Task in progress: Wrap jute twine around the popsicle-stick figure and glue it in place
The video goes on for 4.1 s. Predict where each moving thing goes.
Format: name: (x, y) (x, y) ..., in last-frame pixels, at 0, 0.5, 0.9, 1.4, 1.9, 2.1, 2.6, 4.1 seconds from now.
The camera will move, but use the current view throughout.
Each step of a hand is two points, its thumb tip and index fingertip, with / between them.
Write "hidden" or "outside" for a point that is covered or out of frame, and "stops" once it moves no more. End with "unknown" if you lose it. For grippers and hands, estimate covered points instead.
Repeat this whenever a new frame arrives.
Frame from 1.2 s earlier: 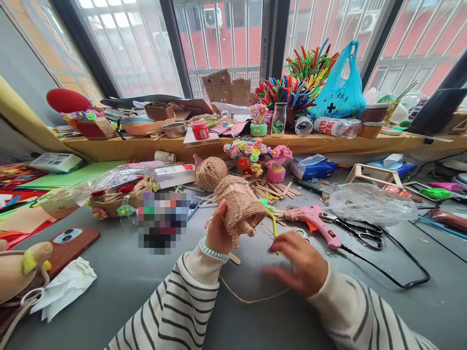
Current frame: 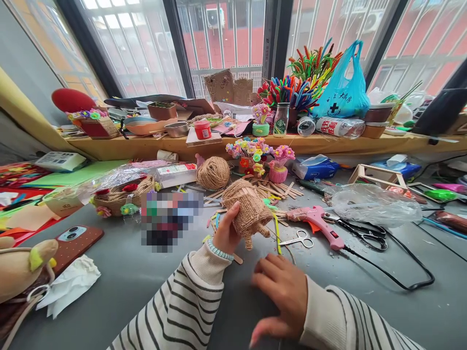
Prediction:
twine-wrapped popsicle-stick figure: (247, 209) (246, 211) (247, 209) (256, 204) (268, 223) (267, 228) stops
loose strand of jute twine: (290, 255) (288, 259) (280, 263) (264, 270) (287, 224) (282, 227) (279, 208) (261, 211)
left hand: (240, 201)/(251, 200) (241, 201)/(249, 199) (244, 202)/(249, 203) (256, 199)/(253, 192) (273, 219)/(263, 202) (271, 224)/(259, 203) (271, 225)/(257, 199) (261, 210)/(257, 203)
right hand: outside/(252, 287) (240, 323)/(250, 303) unknown

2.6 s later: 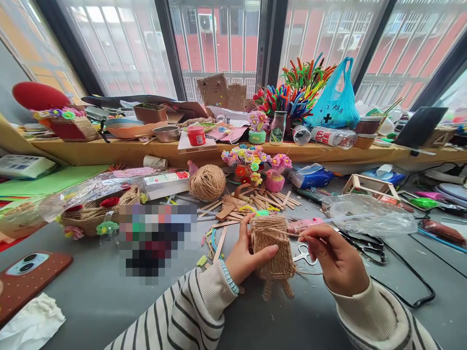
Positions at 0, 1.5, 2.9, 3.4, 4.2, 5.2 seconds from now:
loose strand of jute twine: (298, 237) (284, 242) (283, 243) (282, 242) (283, 242) (286, 240)
left hand: (278, 246)/(258, 213) (267, 229)/(259, 219) (269, 232)/(258, 218) (262, 226)/(257, 218) (268, 232)/(258, 219) (269, 234)/(261, 222)
right hand: (309, 239)/(300, 239) (295, 241)/(289, 241) (293, 244)/(290, 243) (292, 246)/(287, 245) (293, 245)/(287, 244) (292, 244)/(292, 244)

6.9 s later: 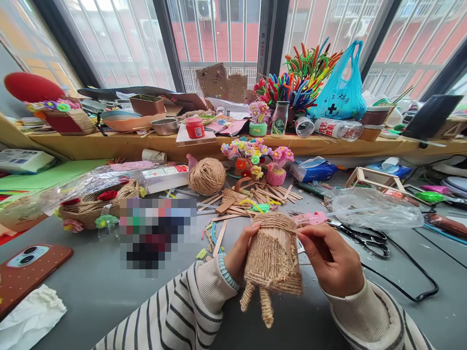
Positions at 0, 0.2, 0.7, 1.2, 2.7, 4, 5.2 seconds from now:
loose strand of jute twine: (292, 231) (292, 231) (291, 232) hidden (291, 234) (289, 235) (306, 229)
left hand: (265, 221)/(283, 227) (268, 222)/(285, 225) (267, 223)/(290, 231) (267, 223)/(288, 229) (266, 223)/(282, 227) (261, 221)/(279, 219) (255, 217)/(263, 216)
right hand: (302, 236)/(297, 236) (302, 239)/(298, 238) (305, 241)/(294, 236) (306, 243)/(292, 236) (307, 243)/(292, 237) (308, 245)/(291, 238) (308, 242)/(308, 232)

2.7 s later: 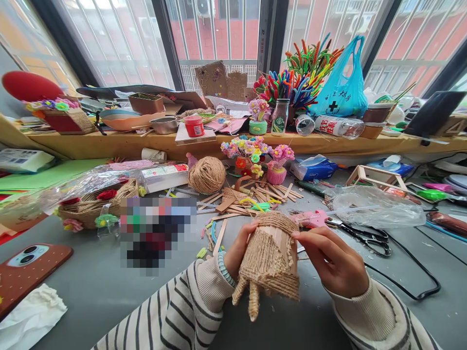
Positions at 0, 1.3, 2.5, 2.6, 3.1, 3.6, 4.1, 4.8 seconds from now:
twine-wrapped popsicle-stick figure: (271, 257) (270, 257) (268, 253) (266, 247) (250, 229) (254, 230) (252, 229) (261, 243)
loose strand of jute twine: hidden hidden hidden hidden (295, 241) (312, 234) stops
small silver scissors: (301, 249) (301, 249) (301, 249) (301, 249) (301, 249) (304, 255) (310, 246) (304, 253)
left hand: (267, 222)/(282, 226) (261, 220)/(280, 218) (255, 216)/(263, 215) (251, 211)/(262, 210) (233, 203)/(254, 202) (237, 203)/(261, 206) (231, 201)/(253, 199) (238, 213)/(249, 201)
right hand: (308, 242)/(293, 237) (309, 244)/(291, 237) (309, 241)/(308, 231) (309, 240)/(310, 226) (309, 232)/(304, 236) (319, 254)/(310, 253) (314, 248)/(313, 251) (315, 276)/(301, 291)

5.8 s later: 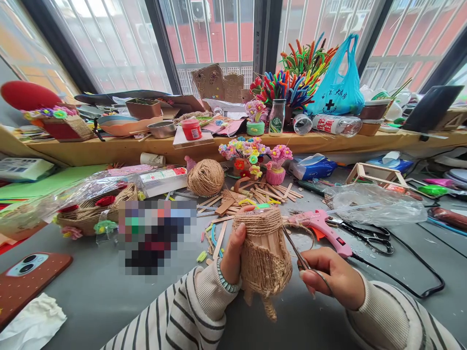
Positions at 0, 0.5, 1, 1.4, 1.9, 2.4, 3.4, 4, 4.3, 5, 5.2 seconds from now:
right hand: (299, 274)/(312, 286) (292, 273)/(312, 287) (289, 275)/(310, 287) (305, 275)/(316, 292) (294, 272)/(316, 290) (299, 273)/(317, 290) (296, 270)/(315, 285) stops

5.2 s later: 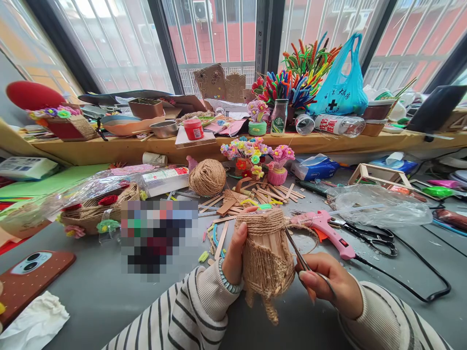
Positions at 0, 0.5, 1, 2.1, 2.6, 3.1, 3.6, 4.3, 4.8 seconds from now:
twine-wrapped popsicle-stick figure: (267, 253) (267, 252) (267, 252) (267, 253) (265, 250) (255, 235) (255, 236) (236, 221) (229, 217)
loose strand of jute twine: (314, 235) (314, 235) (314, 235) (314, 235) (314, 235) (292, 255) (286, 256) (299, 260) (270, 290)
small silver scissors: (300, 258) (300, 257) (300, 257) (301, 257) (310, 256) (312, 241) (303, 246) (321, 226) (306, 248)
left hand: (245, 220)/(256, 203) (244, 219)/(256, 204) (245, 219)/(256, 204) (246, 220)/(257, 203) (243, 215)/(258, 206) (236, 205)/(250, 200) (236, 205)/(250, 202) (217, 202)/(242, 196) (210, 202)/(232, 193)
right hand: (298, 274)/(313, 294) (298, 271)/(319, 289) (300, 269)/(320, 291) (299, 272)/(318, 292) (314, 273)/(319, 293) (300, 256)/(300, 272) (295, 268)/(286, 279) (306, 228)/(294, 241) (295, 257)/(307, 269)

